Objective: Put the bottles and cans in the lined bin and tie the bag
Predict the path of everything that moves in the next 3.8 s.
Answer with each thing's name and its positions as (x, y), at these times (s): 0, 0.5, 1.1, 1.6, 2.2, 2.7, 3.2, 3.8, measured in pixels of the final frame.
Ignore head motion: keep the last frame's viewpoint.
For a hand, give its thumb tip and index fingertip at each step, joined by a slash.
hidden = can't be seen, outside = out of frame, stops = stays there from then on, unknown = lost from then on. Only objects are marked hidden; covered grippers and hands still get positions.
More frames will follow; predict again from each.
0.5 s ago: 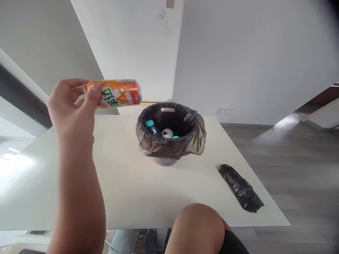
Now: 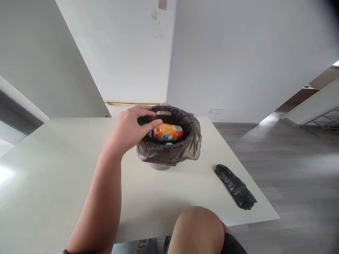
black bin liner bag: (168, 140) (167, 140) (165, 132) (166, 129) (167, 127) (161, 129) (164, 126) (164, 131)
left hand: (159, 117)/(154, 114) (136, 122)/(139, 133) (115, 107)/(114, 117) (88, 106)/(85, 98) (127, 111)/(134, 110) (129, 97)/(130, 106) (158, 108)/(158, 106) (158, 115)/(158, 112)

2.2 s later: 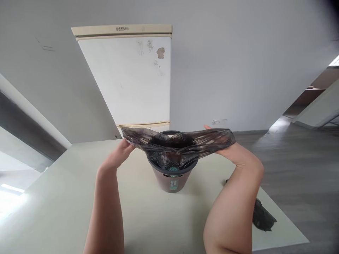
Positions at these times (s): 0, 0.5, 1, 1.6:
black bin liner bag: (174, 147) (169, 151) (170, 148) (169, 153)
left hand: (141, 139)/(146, 135) (145, 133)/(145, 138) (166, 138)/(165, 135) (166, 142)/(166, 139)
right hand: (204, 145)/(203, 130) (187, 129)/(187, 139) (171, 134)/(172, 132) (165, 141)/(166, 137)

